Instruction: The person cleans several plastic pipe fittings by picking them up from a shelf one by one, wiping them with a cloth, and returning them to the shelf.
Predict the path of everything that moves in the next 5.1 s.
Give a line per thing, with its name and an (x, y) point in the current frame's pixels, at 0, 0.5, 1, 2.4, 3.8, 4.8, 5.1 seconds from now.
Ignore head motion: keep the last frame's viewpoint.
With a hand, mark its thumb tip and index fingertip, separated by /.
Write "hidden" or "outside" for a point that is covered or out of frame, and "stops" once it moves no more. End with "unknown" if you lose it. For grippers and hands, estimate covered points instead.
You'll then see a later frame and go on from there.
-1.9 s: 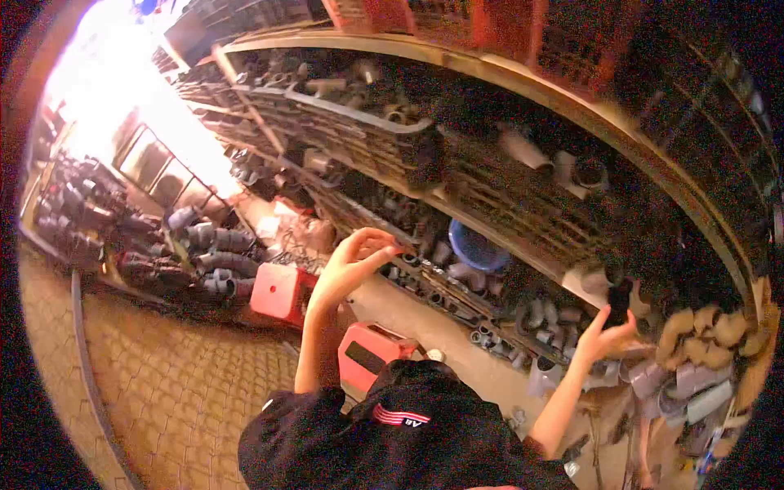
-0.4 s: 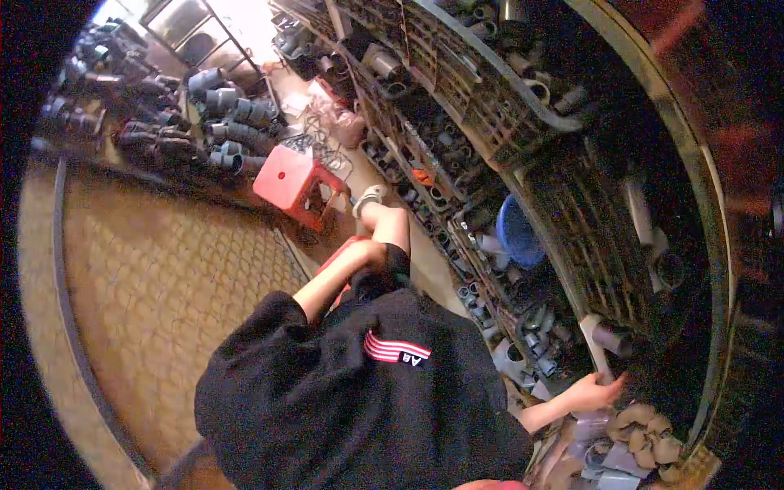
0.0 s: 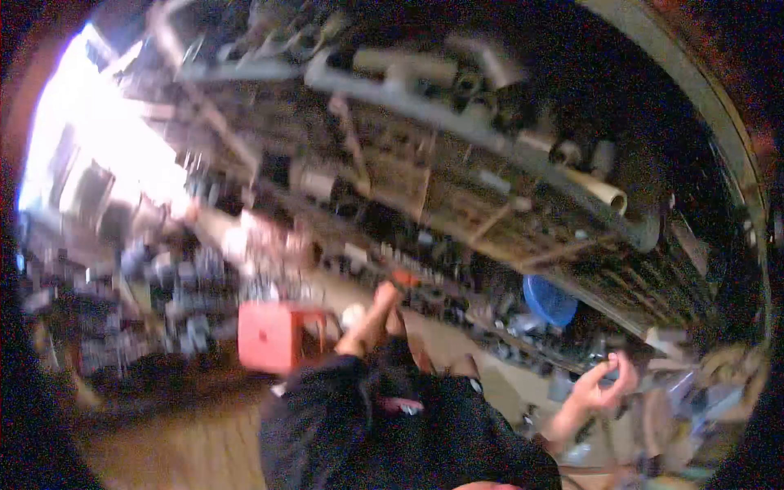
orange cloth: (403, 278) hidden hidden (443, 342) (577, 369) (610, 373) (598, 357)
gray pipe elbow: hidden hidden hidden hidden (659, 369) (646, 398) (651, 397)
left hand: (401, 286)/(394, 280) (405, 274)/(393, 270) (400, 269)/(404, 278) (475, 343)/(476, 348) (638, 381)/(644, 359) (654, 382)/(649, 377) (656, 402)/(644, 390)
right hand: (621, 360)/(625, 353) (589, 394)/(592, 389) (559, 398)/(560, 392) (458, 361)/(479, 325) (646, 393)/(665, 373) (656, 389)/(659, 371) (655, 385)/(659, 375)

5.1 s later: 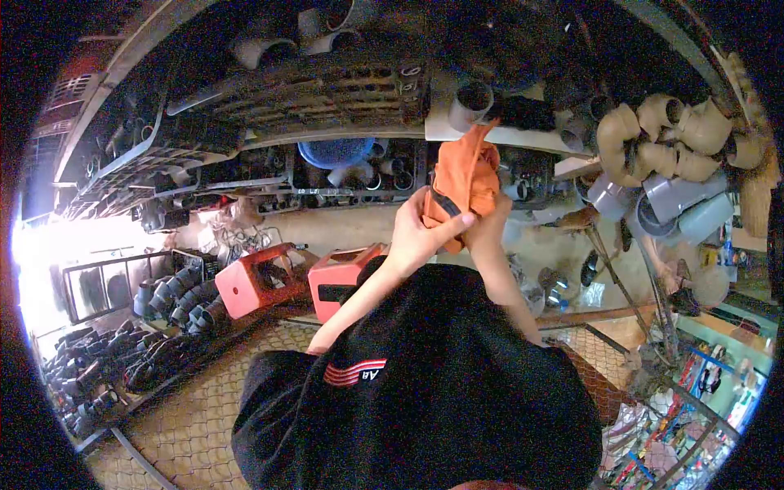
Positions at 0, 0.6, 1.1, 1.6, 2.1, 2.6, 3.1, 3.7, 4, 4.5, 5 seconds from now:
orange cloth: (466, 181) (506, 201) (483, 223) (527, 236) (543, 271) (563, 272) (515, 196) (507, 216) (498, 222) (533, 230) (530, 251)
gray pipe elbow: (443, 211) (413, 203) (453, 218) (461, 161) hidden hidden hidden hidden hidden hidden hidden
gray pipe elbow: hidden hidden hidden hidden hidden (525, 182) (501, 218) (488, 199) (468, 212) (492, 228) (501, 171)
left hand: (465, 217)/(450, 204) (404, 190)/(418, 179) (464, 218)/(448, 207) (451, 178)/(443, 158) (520, 188)/(531, 185) (527, 198)/(526, 172) (493, 238)/(504, 202) (472, 195)/(475, 177) (469, 216)/(468, 201) (491, 214)/(489, 218) (496, 176)/(487, 180)
right hand: (450, 192)/(462, 177) (533, 209)/(516, 161) (475, 211)/(482, 201) (542, 218)/(557, 213) (553, 262)/(566, 260) (589, 283)/(574, 246) (519, 184)/(495, 173) (496, 233)/(509, 187) (476, 237)/(482, 207) (525, 227)/(537, 207) (535, 243)/(535, 232)

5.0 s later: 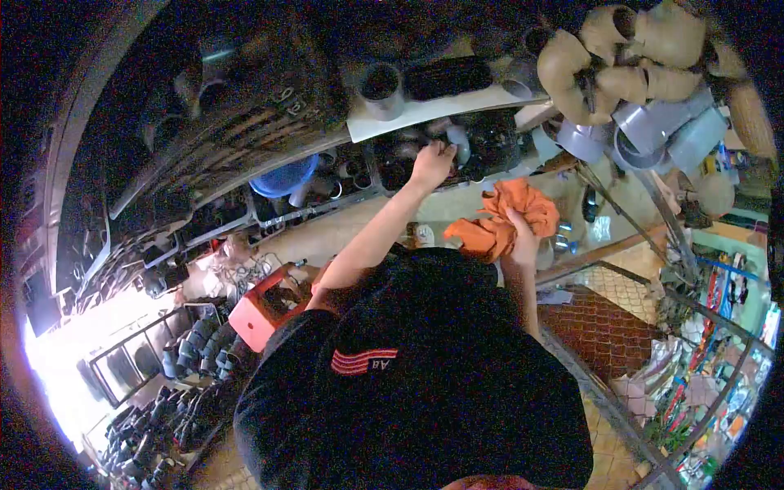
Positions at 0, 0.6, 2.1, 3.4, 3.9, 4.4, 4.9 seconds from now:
orange cloth: (507, 219) (503, 218) (429, 197) (485, 214) (490, 218) (516, 210) (417, 189)
gray pipe reducer coupling: (382, 91) (382, 91) (404, 209) (372, 100) stops
gray pipe elbow: (457, 141) (422, 150) hidden hidden hidden hidden hidden
gray pipe elbow: hidden hidden hidden hidden hidden (447, 147) (431, 162)
left hand: (452, 148)/(445, 153) (412, 112)/(356, 94) (407, 222)/(396, 174) (395, 120)/(339, 97) (428, 175)/(440, 166) (438, 157)/(441, 143) (404, 201)/(405, 188)
right hand: (510, 209)/(508, 197) (514, 210)/(502, 197) (402, 230)/(426, 180) (490, 195)/(498, 189) (496, 201)/(502, 196) (533, 212)/(534, 193) (405, 200)/(418, 172)

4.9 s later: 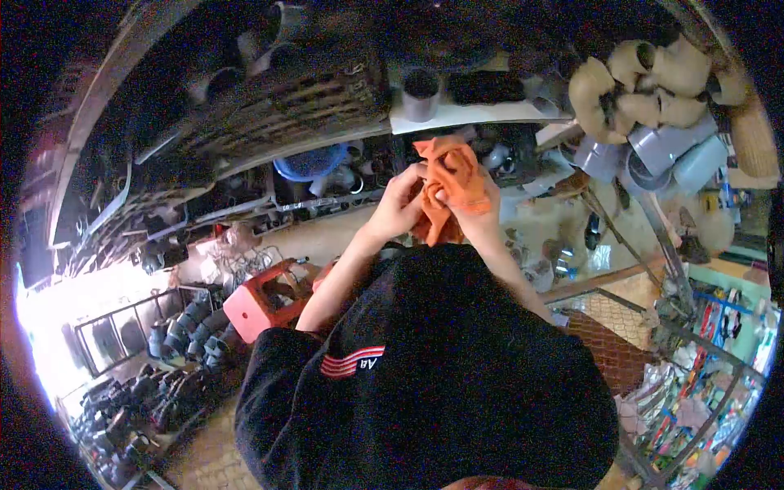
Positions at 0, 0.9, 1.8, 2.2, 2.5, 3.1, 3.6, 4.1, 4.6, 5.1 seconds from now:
orange cloth: (451, 184) (446, 193) (490, 212) (545, 241) (529, 241) (536, 225) (468, 170) (442, 196) (447, 204) (469, 191)
gray pipe elbow: (461, 163) (425, 188) (471, 195) (465, 149) (480, 153) hidden hidden hidden hidden hidden
left hand: (435, 194)/(438, 182) (422, 190)/(426, 160) (479, 205)/(478, 187) (466, 161)/(471, 140) (472, 158)/(475, 128) (469, 146)/(460, 117) (464, 206)/(474, 183) (431, 226)/(442, 192) (424, 185)/(445, 181) (417, 188)/(448, 188)
right hand: (439, 192)/(453, 169) (430, 215)/(440, 185) (484, 213)/(498, 203) (538, 235)/(555, 232) (520, 240)/(538, 235) (523, 221)/(553, 209) (456, 188)/(484, 152) (439, 210)/(439, 177) (460, 203)/(459, 181) (505, 169)/(500, 156)

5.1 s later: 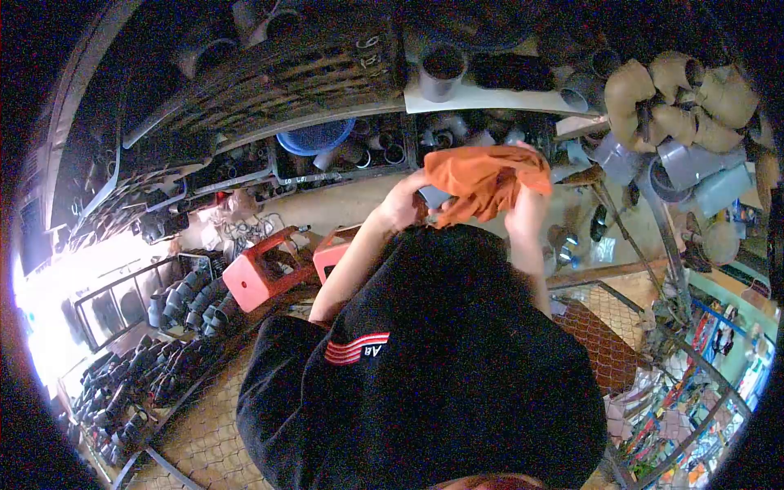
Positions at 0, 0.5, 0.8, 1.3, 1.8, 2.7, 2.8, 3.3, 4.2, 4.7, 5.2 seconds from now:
orange cloth: (484, 180) (532, 182) (468, 197) (513, 191) (485, 201) (528, 217) (530, 220) (541, 225) (452, 200) (458, 212) (426, 213)
gray pipe elbow: (432, 196) (439, 170) (442, 176) (447, 188) (452, 204) (465, 143) (466, 146) (466, 141) hidden hidden hidden
left hand: (429, 175)/(463, 177) (433, 175)/(436, 166) (459, 208)/(464, 168) (449, 214)/(442, 153) (460, 221)/(450, 148) (469, 149)/(461, 125) (468, 148)/(462, 121) (453, 128)/(472, 110) (419, 171)/(444, 178) (407, 175)/(421, 179) (422, 211)/(419, 169)
right hand: (524, 161)/(521, 146) (572, 182)/(548, 146) (463, 185)/(466, 159) (516, 173)/(521, 163) (472, 195)/(472, 179) (534, 209)/(541, 193) (529, 211)/(539, 199) (538, 218)/(551, 208) (444, 202)/(445, 158) (451, 203)/(450, 171) (439, 201)/(431, 173)

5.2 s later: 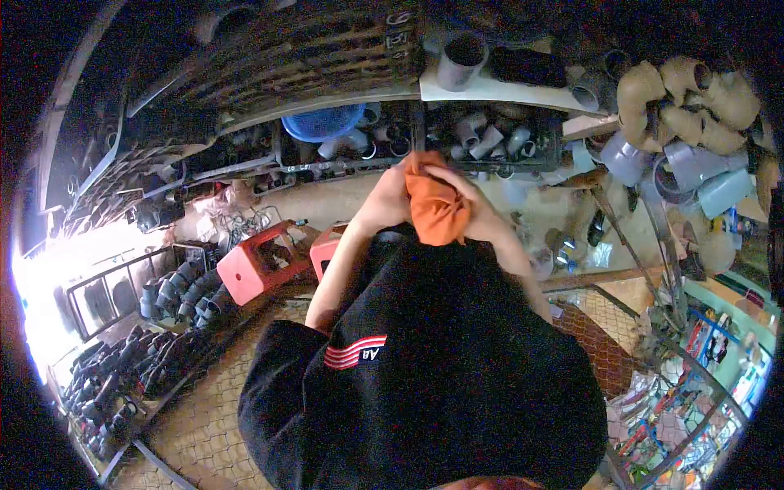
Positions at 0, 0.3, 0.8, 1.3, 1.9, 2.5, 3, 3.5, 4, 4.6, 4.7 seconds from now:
orange cloth: (436, 202) (451, 187) (524, 188) (570, 245) (562, 233) (507, 175) (528, 160) (499, 182) (516, 171) (473, 174) (483, 171)
gray pipe elbow: (422, 186) (420, 185) (494, 168) (509, 142) hidden hidden hidden hidden hidden hidden hidden
gray pipe elbow: hidden hidden hidden hidden hidden (506, 145) (468, 162) (471, 162) (475, 162) (463, 204) (461, 211)
left hand: (432, 201)/(430, 157) (446, 214)/(436, 146) (490, 192)/(500, 150) (514, 159)/(509, 124) (532, 133)/(529, 103) (492, 152)/(507, 145) (449, 136)/(468, 139) (463, 155)/(469, 152) (461, 156)/(465, 144) (452, 160)/(455, 159) (453, 173)/(452, 176)
right hand: (449, 191)/(443, 162) (444, 197)/(442, 178) (524, 180)/(533, 164) (578, 241)/(591, 234) (570, 228)/(583, 221) (503, 170)/(511, 152) (543, 167)/(518, 124) (482, 175)/(487, 163) (509, 155)/(517, 149) (458, 184)/(471, 151) (462, 181)/(470, 158)

